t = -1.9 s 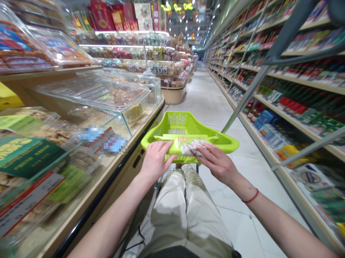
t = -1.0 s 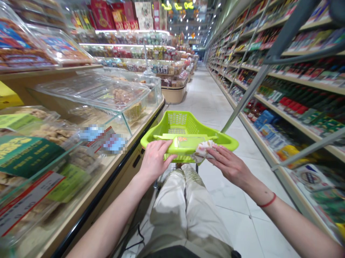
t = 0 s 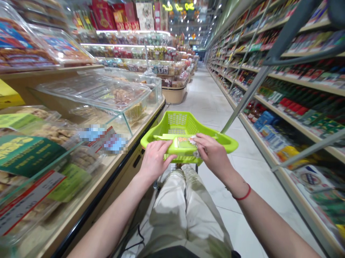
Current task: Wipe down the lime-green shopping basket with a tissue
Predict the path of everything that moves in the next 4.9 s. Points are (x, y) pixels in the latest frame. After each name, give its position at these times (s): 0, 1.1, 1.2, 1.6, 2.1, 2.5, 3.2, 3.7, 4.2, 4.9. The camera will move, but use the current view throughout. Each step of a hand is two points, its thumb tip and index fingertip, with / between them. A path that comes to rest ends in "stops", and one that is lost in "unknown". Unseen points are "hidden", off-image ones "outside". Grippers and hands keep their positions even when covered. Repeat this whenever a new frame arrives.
crumpled white tissue: (195, 142) (192, 141) (181, 142) (177, 140) (177, 145) (179, 140) (192, 143) (200, 146) (204, 143) (214, 150)
right hand: (198, 144)/(190, 141) (193, 141)/(189, 139) (184, 142)/(180, 139) (177, 132)/(177, 138) (178, 149)/(175, 142) (179, 134)/(180, 138) (193, 139)/(189, 136) (202, 146)/(197, 138) (204, 134)/(201, 136) (217, 150)/(213, 146)

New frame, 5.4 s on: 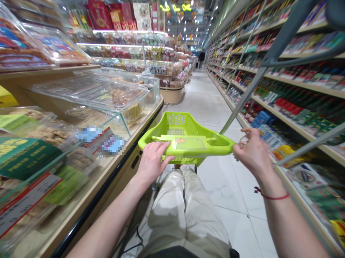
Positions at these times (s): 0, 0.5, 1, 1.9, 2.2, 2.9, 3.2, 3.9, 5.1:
crumpled white tissue: (243, 143) (226, 145) (219, 150) (203, 147) (230, 150) (192, 145) (203, 145) (193, 139) (191, 146)
right hand: (237, 144)/(240, 131) (221, 139)/(220, 143) (220, 144)/(216, 145) (201, 148)/(199, 147) (228, 143)/(224, 143) (192, 151)/(188, 144) (203, 149)/(199, 142) (193, 141)/(189, 138) (191, 149)/(188, 141)

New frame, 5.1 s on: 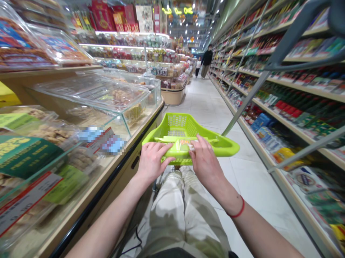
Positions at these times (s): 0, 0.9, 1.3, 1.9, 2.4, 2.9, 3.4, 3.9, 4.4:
crumpled white tissue: (191, 147) (187, 147) (182, 140) (178, 149) (171, 139) (164, 150) (170, 146) (161, 149) (196, 154)
left hand: (174, 158)/(171, 145) (173, 157)/(172, 145) (173, 158)/(172, 145) (172, 158)/(169, 147) (170, 160)/(166, 147) (164, 159)/(160, 151) (164, 161)/(157, 147) (160, 159)/(156, 149) (163, 162)/(156, 149)
right hand: (192, 150)/(189, 142) (188, 151)/(185, 144) (182, 138)/(180, 136) (177, 153)/(174, 148) (171, 138)/(170, 138) (167, 153)/(161, 148) (169, 153)/(164, 146) (163, 158)/(152, 151) (202, 163)/(189, 157)

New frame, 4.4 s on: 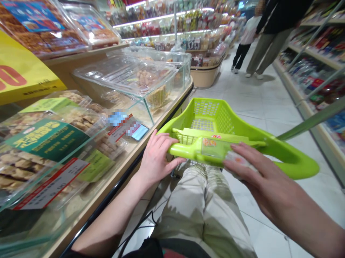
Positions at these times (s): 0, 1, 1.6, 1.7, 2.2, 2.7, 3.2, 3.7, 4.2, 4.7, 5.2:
lime-green shopping basket cart: (218, 134) (218, 129) (218, 128) (219, 128) (220, 129) (218, 125) (219, 129) (214, 127) (210, 128) (203, 127) (202, 128)
crumpled white tissue: (237, 161) (246, 163) (209, 150) (208, 149) (206, 146) (204, 142) (200, 153) (205, 146) (198, 159) (162, 144) (181, 161)
left hand: (186, 161)/(179, 144) (194, 163)/(188, 144) (191, 160)/(184, 145) (192, 161)/(186, 145) (193, 161)/(186, 146) (193, 161)/(186, 146) (191, 159)/(186, 147) (193, 164)/(186, 146) (182, 160)/(174, 133) (169, 148)/(157, 124) (169, 149)/(157, 126)
right hand: (245, 177)/(224, 164) (259, 173)/(233, 166) (216, 159)/(199, 156) unknown

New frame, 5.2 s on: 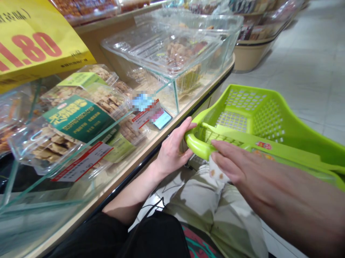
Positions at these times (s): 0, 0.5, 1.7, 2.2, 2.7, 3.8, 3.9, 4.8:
lime-green shopping basket cart: (258, 133) (257, 134) (261, 133) (261, 132) (278, 138) (291, 129) (291, 126) (311, 130)
crumpled white tissue: (217, 172) (185, 152) (242, 194) (269, 163) hidden outside outside (329, 193)
left hand: (197, 148)/(189, 119) (193, 147)/(179, 117) (190, 145)/(201, 129) (190, 144)/(201, 130) (214, 161)/(224, 135) (263, 167)/(270, 131) (259, 150)/(264, 125) (303, 161)/(284, 144)
right hand: (237, 178)/(205, 160) (195, 159)/(178, 149) (266, 192)/(232, 175) (287, 172)/(260, 150) unknown

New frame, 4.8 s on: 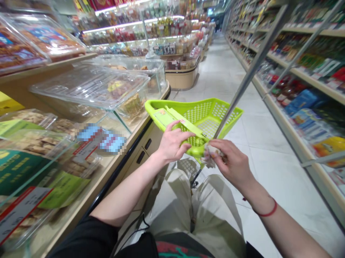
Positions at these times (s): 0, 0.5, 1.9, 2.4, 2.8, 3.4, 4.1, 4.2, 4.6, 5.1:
lime-green shopping basket cart: (195, 125) (204, 128) (204, 134) (203, 133) (202, 132) (204, 130) (203, 130) stops
crumpled white tissue: (210, 156) (198, 140) (186, 143) (169, 137) (184, 142) (182, 139) (168, 137) (170, 138) (186, 141) (177, 139)
left hand: (192, 144)/(194, 136) (181, 145)/(175, 138) (165, 138)/(160, 137) (163, 137)/(158, 134) stops
right hand: (212, 154)/(206, 148) (202, 141)/(198, 131) (186, 145)/(182, 137) (170, 141)/(165, 132) (186, 144)/(181, 136) (182, 143)/(178, 135) (167, 142)/(165, 131) (168, 142)/(166, 132) (187, 144)/(182, 136) (178, 144)/(175, 135)

